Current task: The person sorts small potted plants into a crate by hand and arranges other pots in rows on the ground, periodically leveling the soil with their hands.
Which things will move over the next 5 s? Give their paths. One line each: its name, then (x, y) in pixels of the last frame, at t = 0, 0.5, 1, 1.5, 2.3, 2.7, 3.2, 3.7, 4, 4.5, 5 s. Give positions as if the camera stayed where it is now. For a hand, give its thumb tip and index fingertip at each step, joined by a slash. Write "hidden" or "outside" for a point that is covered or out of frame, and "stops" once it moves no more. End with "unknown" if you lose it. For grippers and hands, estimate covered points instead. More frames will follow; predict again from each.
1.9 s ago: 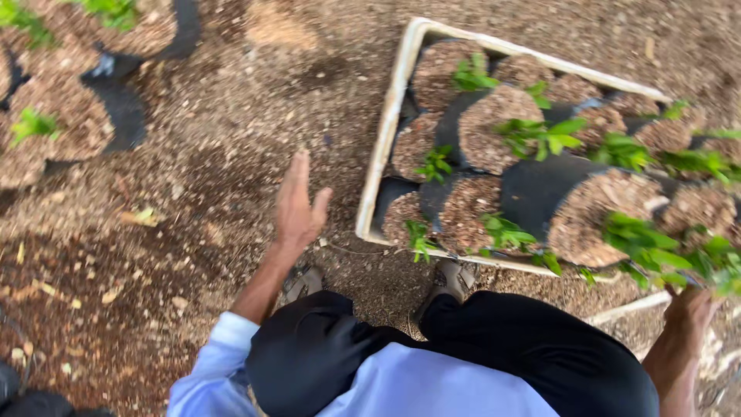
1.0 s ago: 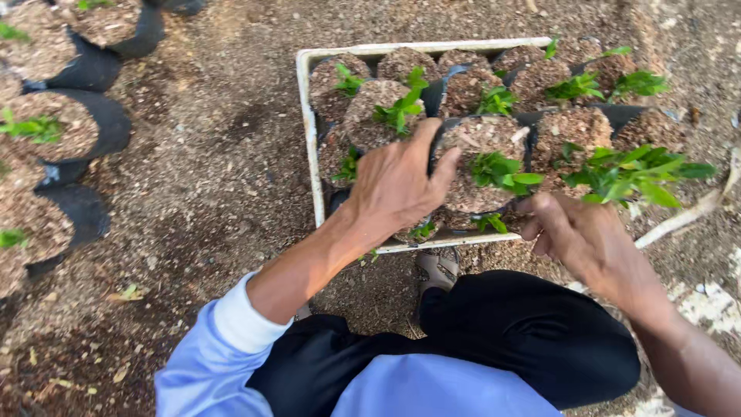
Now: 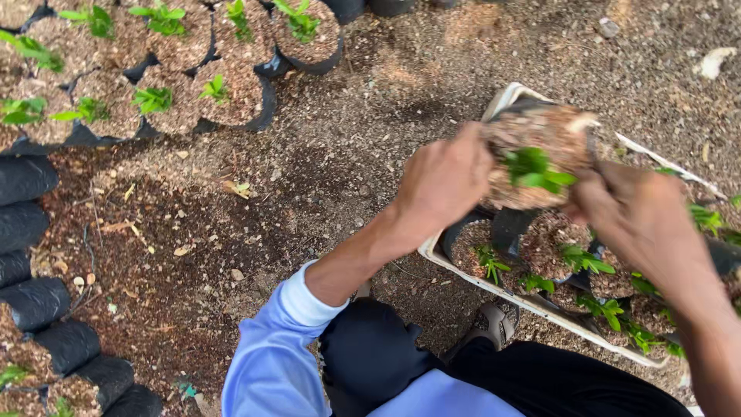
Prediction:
small seedling in black bag with wood chip: (538, 156) (302, 87) (299, 90) (296, 68) stops
seedling in black bag: (562, 239) (562, 239) (562, 239) (562, 239) (564, 229) (559, 227) (561, 225) (439, 87) (396, 32) (388, 21) (391, 2)
left hand: (478, 154)/(473, 151) (278, 95)/(276, 89) (286, 109)/(276, 82) (277, 96)/(267, 67) (523, 223)/(494, 227) (514, 219)/(495, 226) (519, 211)/(499, 219) (404, 82)/(392, 98) (357, 31)/(357, 45) (360, 42)/(363, 23) (446, 92)/(440, 96)
right hand: (589, 180)/(580, 201) (338, 78)/(342, 96) (314, 90)/(344, 90) (340, 101)/(353, 67) (591, 228)/(598, 229) (591, 229)/(592, 229) (598, 229)/(606, 231) (479, 104)/(484, 103) (430, 45)/(434, 53) (420, 36)/(422, 34) (612, 90)/(604, 116)

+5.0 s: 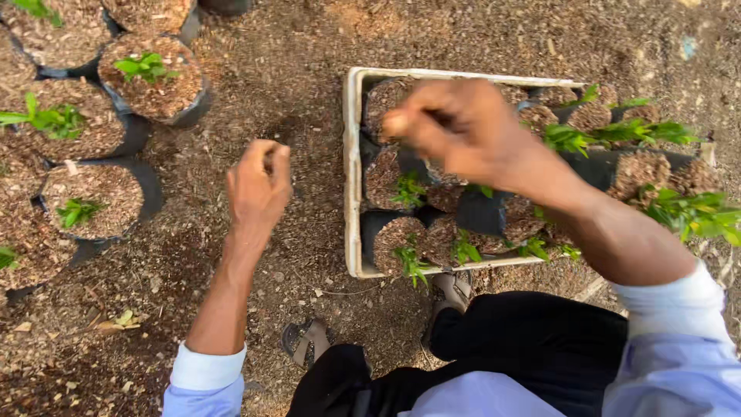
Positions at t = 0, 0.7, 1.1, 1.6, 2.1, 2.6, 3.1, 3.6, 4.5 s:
seedling in black bag: (464, 154) (478, 146) (396, 147) (191, 157) (189, 147) stops
leafy light-green seedling in black bag: (631, 180) (631, 180) (631, 180) (631, 180) (631, 180) (631, 180) (645, 181) (644, 176) (614, 179)
leafy dark-green seedling in black bag: (692, 185) (692, 185) (692, 185) (692, 185) (692, 185) (692, 185) (692, 185) (689, 182) (652, 185)
left hand: (281, 149)/(281, 151) (451, 150)/(432, 157) (348, 171)/(348, 176) (156, 175)/(147, 183) (159, 181)/(148, 194) (462, 178)/(447, 172) (639, 189)/(593, 187) (635, 187)/(602, 162) (614, 192)/(558, 141)
right hand: (403, 130)/(414, 146) (515, 151)/(519, 149) (466, 142)/(464, 145) (230, 156)/(238, 147) (239, 177)/(239, 151) outside (694, 221)/(678, 233) outside (687, 207)/(675, 164)

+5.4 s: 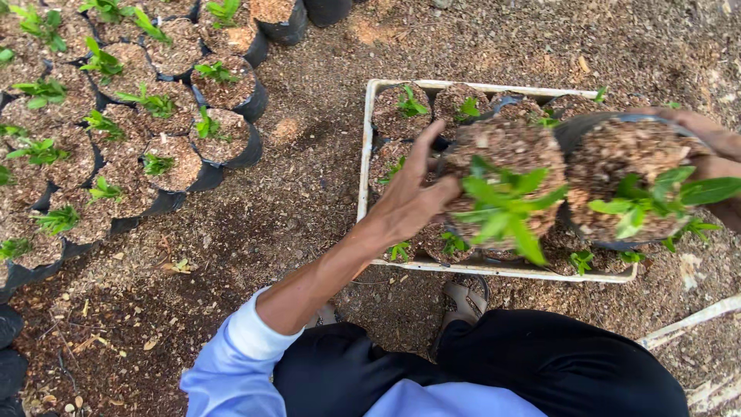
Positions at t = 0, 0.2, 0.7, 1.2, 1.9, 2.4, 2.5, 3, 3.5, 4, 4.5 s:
leafy light-green seedling in black bag: (504, 180) (365, 197) (317, 235) (312, 202) (316, 221) (283, 127) (290, 134) (277, 117) stops
leafy dark-green seedling in black bag: (631, 174) (480, 140) (297, 75) (284, 72) stops
seedling in black bag: (514, 215) (514, 215) (514, 215) (514, 215) (514, 215) (514, 215) (514, 215) (514, 215) (514, 215) (514, 215) (522, 202)
left hand: (464, 190)/(443, 111) (334, 203)/(328, 148) (302, 249)/(295, 219) (298, 215)/(290, 192) (303, 239)/(291, 220) (290, 158)/(293, 160) (289, 154)/(297, 162) (289, 174)/(284, 171) (371, 153)/(359, 124) (497, 201)/(469, 203) (495, 202)/(471, 206)
right hand: (636, 179)/(608, 130) (526, 133)/(489, 102) (318, 76)/(322, 78) (305, 124)/(318, 125) (292, 155)/(282, 143) (288, 109)/(291, 119) (298, 121)/(321, 114) (292, 112)/(317, 97) (652, 115)/(619, 111) (572, 246)/(554, 245) (543, 224)/(544, 238)

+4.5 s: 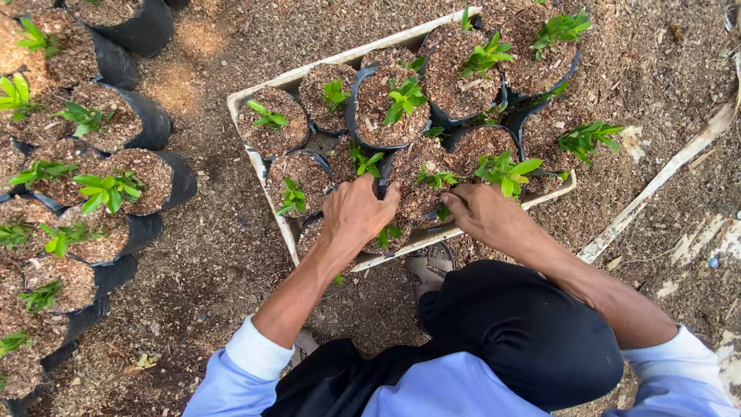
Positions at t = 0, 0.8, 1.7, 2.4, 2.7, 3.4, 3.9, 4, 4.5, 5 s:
seedling in black bag: (419, 180) (407, 185) (156, 47) (166, 63) (146, 62) stops
seedling in black bag: (389, 107) (389, 107) (389, 107) (389, 107) (389, 107) (405, 99) (413, 100) (402, 98) (159, 131) (176, 130)
left hand: (393, 190)/(375, 200) (366, 211)/(364, 224) (134, 71)/(140, 87) (150, 89)/(113, 51) (181, 111)/(167, 108) (383, 98)/(362, 103) (376, 100)/(371, 115) (360, 108)/(357, 126) (148, 159)/(160, 169) (180, 153)/(194, 169)
right hand: (447, 197)/(456, 207) (447, 179)/(456, 179) (184, 21)/(193, 24) (167, 27)/(179, 34) outside (426, 125)/(425, 147) (439, 126)/(437, 123) (436, 123)/(432, 119) (205, 129)/(215, 134) (209, 112)/(218, 115)

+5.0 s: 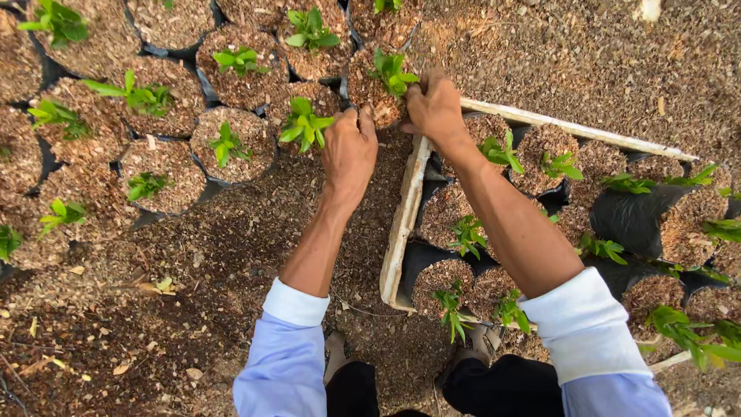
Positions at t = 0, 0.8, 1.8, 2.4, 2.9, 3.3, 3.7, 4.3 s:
left hand: (366, 112)/(363, 132) (385, 188)/(384, 160) (385, 189)/(385, 162) (385, 190)/(385, 165) (383, 180)/(382, 153) (384, 173)/(381, 145) (398, 167)/(396, 158) (660, 291)/(632, 248)
right hand: (413, 88)/(416, 93) (482, 74)/(498, 30) (432, 44)/(423, 12) (533, 63)/(522, 51) outside outside (706, 339)/(680, 339) (653, 315)/(641, 322)

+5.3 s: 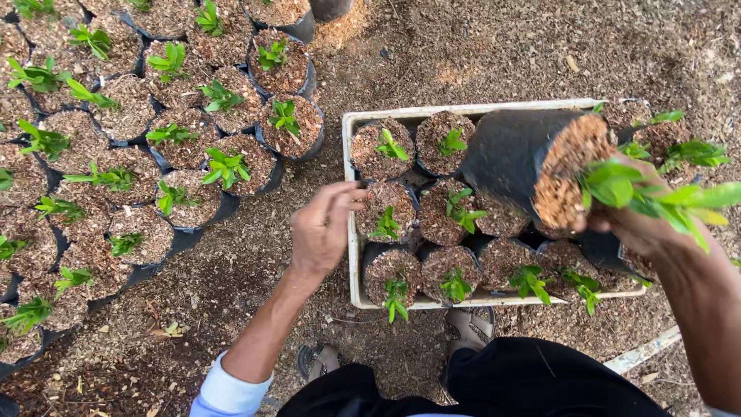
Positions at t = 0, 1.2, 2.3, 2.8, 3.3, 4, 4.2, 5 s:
white plastic crate: (492, 203) (492, 203) (493, 191) (494, 190) (526, 195) (542, 191) stops
leafy seedling in black bag: (550, 168) (322, 42) stops
leafy seedling in black bag: (658, 239) (658, 239) (658, 239) (669, 235) (706, 237) (680, 237) (680, 234) (604, 203)
left hand: (343, 195)/(355, 185) (316, 237)/(303, 207) (349, 188)/(340, 192) (358, 187)/(350, 178) (385, 192)/(377, 179) (673, 243)/(617, 260) (684, 238)/(630, 260) (544, 222)/(520, 247)
right hand: (593, 178)/(589, 180) (360, 40)/(375, 19) (656, 252)/(644, 257) (657, 270)/(650, 255) (710, 267)/(699, 249) outside/(727, 247) (719, 253)/(715, 243) (684, 228)/(682, 224)

